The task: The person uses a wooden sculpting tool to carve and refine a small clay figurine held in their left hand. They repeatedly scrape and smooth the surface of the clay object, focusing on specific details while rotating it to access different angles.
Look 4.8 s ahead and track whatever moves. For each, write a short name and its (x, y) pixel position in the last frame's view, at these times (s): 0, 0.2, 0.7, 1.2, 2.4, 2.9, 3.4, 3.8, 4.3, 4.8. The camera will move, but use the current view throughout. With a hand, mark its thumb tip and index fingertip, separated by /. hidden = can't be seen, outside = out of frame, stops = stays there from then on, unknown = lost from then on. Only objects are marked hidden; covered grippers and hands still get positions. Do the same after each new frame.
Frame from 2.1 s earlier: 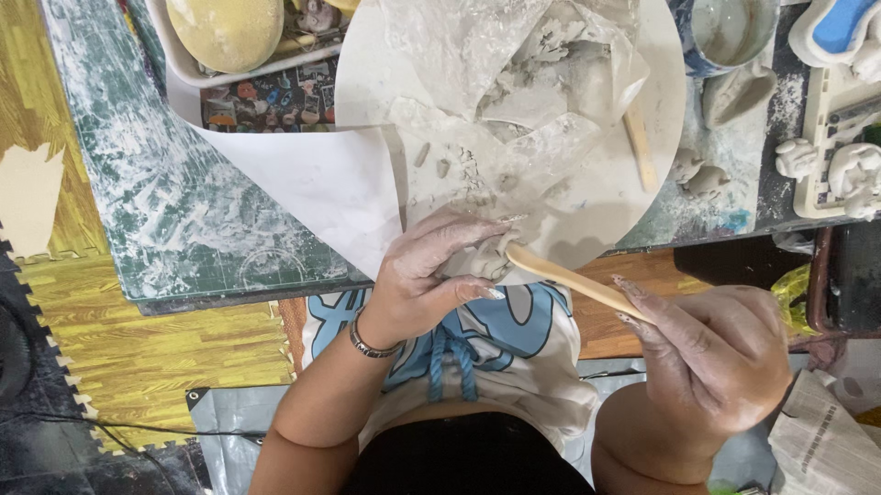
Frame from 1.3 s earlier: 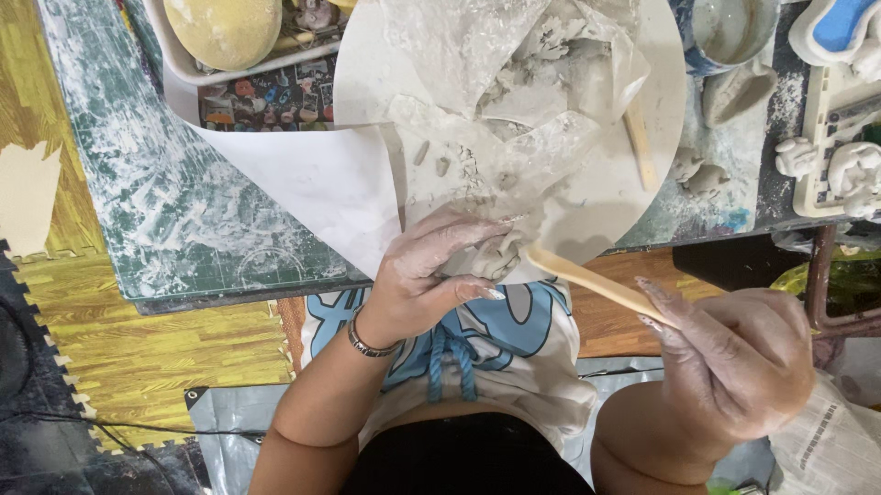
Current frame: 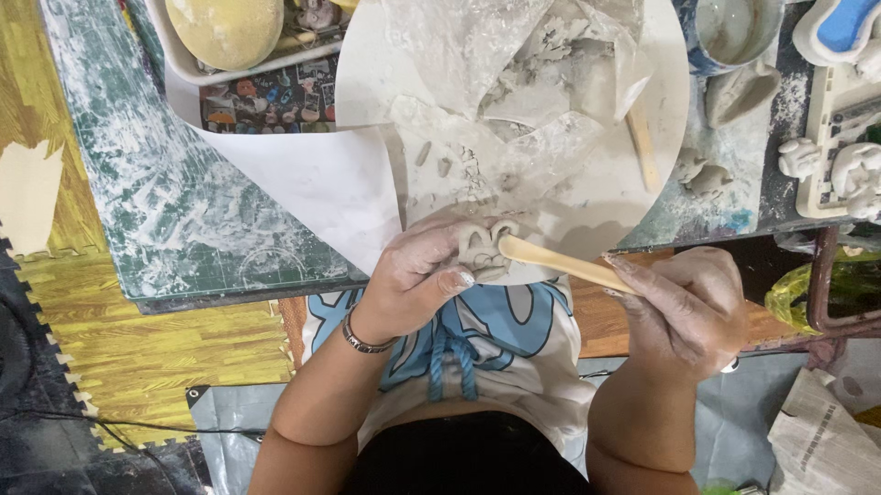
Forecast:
wooden sculpting tool: (600, 275) (659, 284) (743, 251) (595, 325) (569, 333) (585, 347) (581, 338) (567, 343) (579, 340) (579, 339)
left hand: (476, 273)/(494, 238) (475, 269)/(495, 232) (489, 278)/(496, 229) (494, 289)/(506, 223) (492, 288)/(499, 221) (491, 282)/(501, 217) stops
right hand: (602, 294)/(631, 263) (666, 288)/(677, 269) (651, 271)/(654, 254) (548, 294)/(561, 283) (521, 294)/(542, 293) (553, 317)/(574, 315) (543, 289)/(561, 292) (524, 292)/(541, 294) (532, 297)/(552, 292) (536, 289)/(551, 291)

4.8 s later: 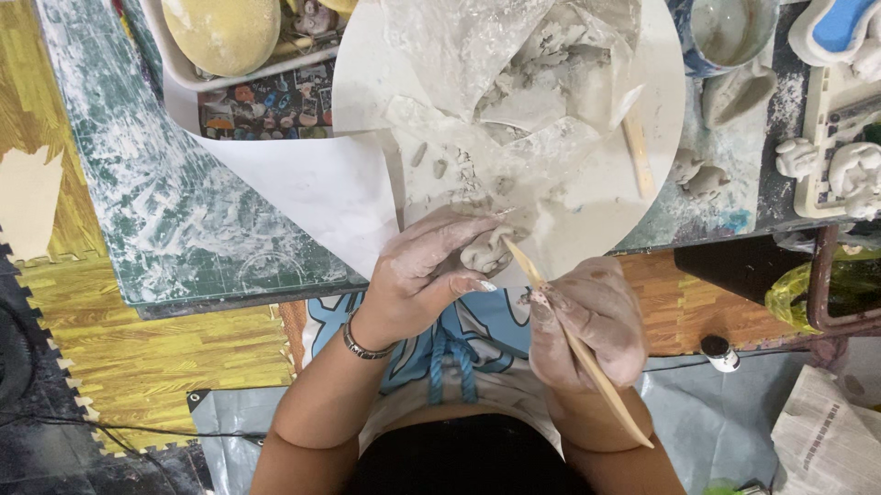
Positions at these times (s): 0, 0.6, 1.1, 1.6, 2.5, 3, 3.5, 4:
wooden sculpting tool: (577, 342) (572, 345) (602, 319) (606, 306) (468, 391) (626, 276) (604, 258) (600, 252)
small grey clay figurine: (486, 250) (486, 251) (486, 250) (485, 251) (459, 225) (487, 247) (489, 254) (493, 254)
left hand: (488, 282)/(493, 218) (488, 284)/(491, 220) (486, 283)/(492, 218) (486, 283)/(492, 217) (449, 249)/(470, 208) (469, 276)/(494, 231) (478, 282)/(490, 234) (484, 287)/(495, 237)
right hand: (533, 293)/(548, 295) (532, 300)/(543, 299) (572, 294)/(588, 291) (575, 290)/(586, 282) (435, 353)/(452, 355) (563, 276)/(604, 261) (523, 249)/(579, 236) (524, 244)/(577, 230)

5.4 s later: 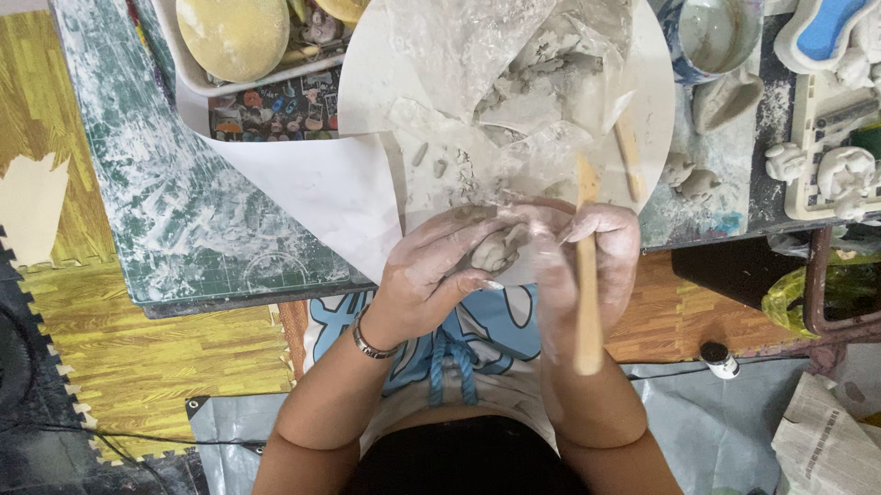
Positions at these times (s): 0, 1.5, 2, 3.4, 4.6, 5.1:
wooden sculpting tool: (586, 261) (630, 344) (582, 335) (598, 341) (571, 295) (571, 306)
left hand: (493, 281)/(493, 220) (493, 284)/(501, 227) (490, 286)/(498, 226) (491, 284)/(501, 225) (471, 278)/(489, 240) (472, 283)/(496, 242)
right hand: (537, 232)/(575, 226) (635, 379)/(584, 296) (554, 331)/(550, 304) (565, 325)/(550, 302) (528, 310)/(540, 285) (535, 324)/(543, 295)

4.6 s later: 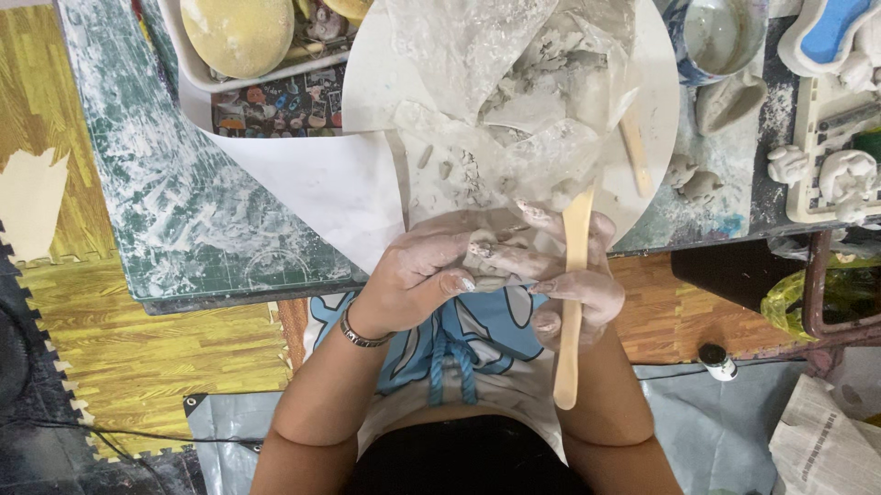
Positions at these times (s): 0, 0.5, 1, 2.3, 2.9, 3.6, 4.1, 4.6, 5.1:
wooden sculpting tool: (573, 296) (573, 306) (625, 330) (620, 351) (592, 359) (589, 366) (589, 367) (586, 366) (590, 359)
left hand: (474, 278)/(492, 240) (475, 283)/(498, 242) (485, 282)/(497, 228) (488, 286)/(498, 229) stops
right hand: (529, 310)/(542, 285) (536, 324)/(544, 296) (583, 347)/(576, 306) (584, 343)/(595, 326) (543, 342)/(566, 321) (537, 349)/(561, 341) (546, 350)/(570, 341) (542, 348)/(561, 340) (548, 342)/(571, 329)

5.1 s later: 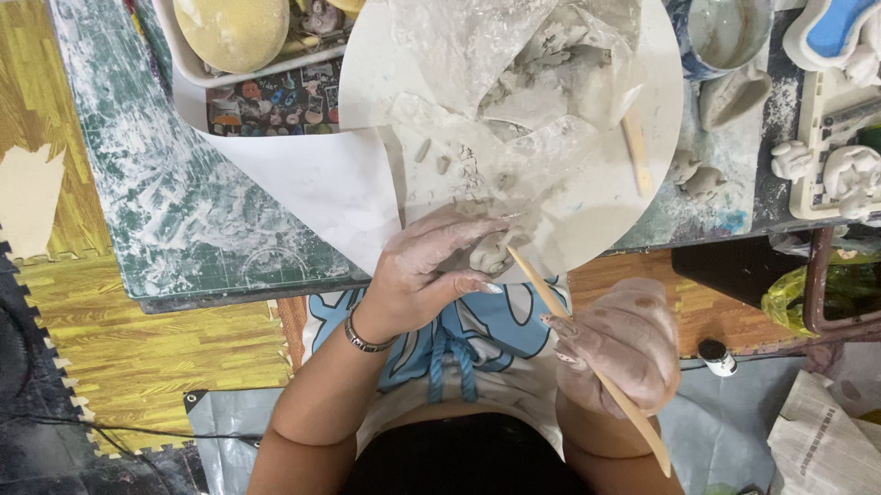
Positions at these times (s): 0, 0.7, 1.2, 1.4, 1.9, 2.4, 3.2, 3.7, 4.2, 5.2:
wooden sculpting tool: (592, 359) (606, 377) (565, 399) (522, 380) (530, 349) (556, 336) (609, 343) (638, 320) (694, 325) (587, 227)
small grey clay figurine: (491, 252) (493, 247) (492, 243) (494, 239) (488, 234) (490, 233) (490, 236) (497, 257) (505, 289) (511, 326)
left hand: (492, 287)/(497, 222) (492, 286)/(495, 219) (493, 290)/(490, 217) (497, 281)/(492, 213) (494, 277)/(490, 206) (491, 272)/(487, 208) (496, 282)/(487, 211) (498, 310)/(497, 225) (505, 299)/(493, 253) (515, 342)/(514, 291)
right hand: (549, 341)/(573, 328) (555, 368)/(570, 363) (521, 399)/(538, 396) (492, 388)/(508, 391) (510, 362)/(521, 356) (572, 340)/(561, 339) (603, 370)/(609, 351) (657, 379)/(607, 321) (738, 345)/(726, 321) (627, 199)/(591, 237)

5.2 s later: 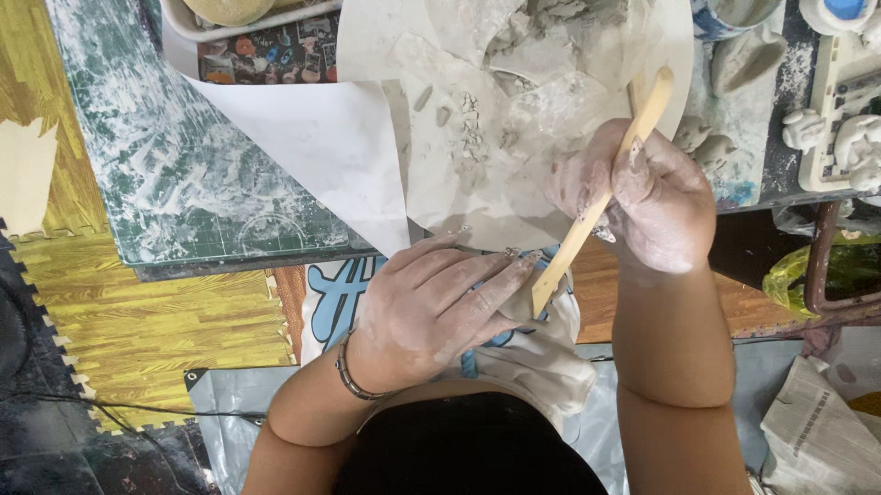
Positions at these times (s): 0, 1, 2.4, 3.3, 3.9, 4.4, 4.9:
wooden sculpting tool: (602, 197) (611, 184) (579, 200) (593, 189) (597, 199) (592, 197) (601, 194)
right hand: (645, 165)/(605, 208) (660, 132)/(618, 176) (601, 151)/(579, 199) (633, 136)/(603, 184) (634, 145)/(603, 197) (625, 140)/(593, 191) (642, 144)/(610, 192)

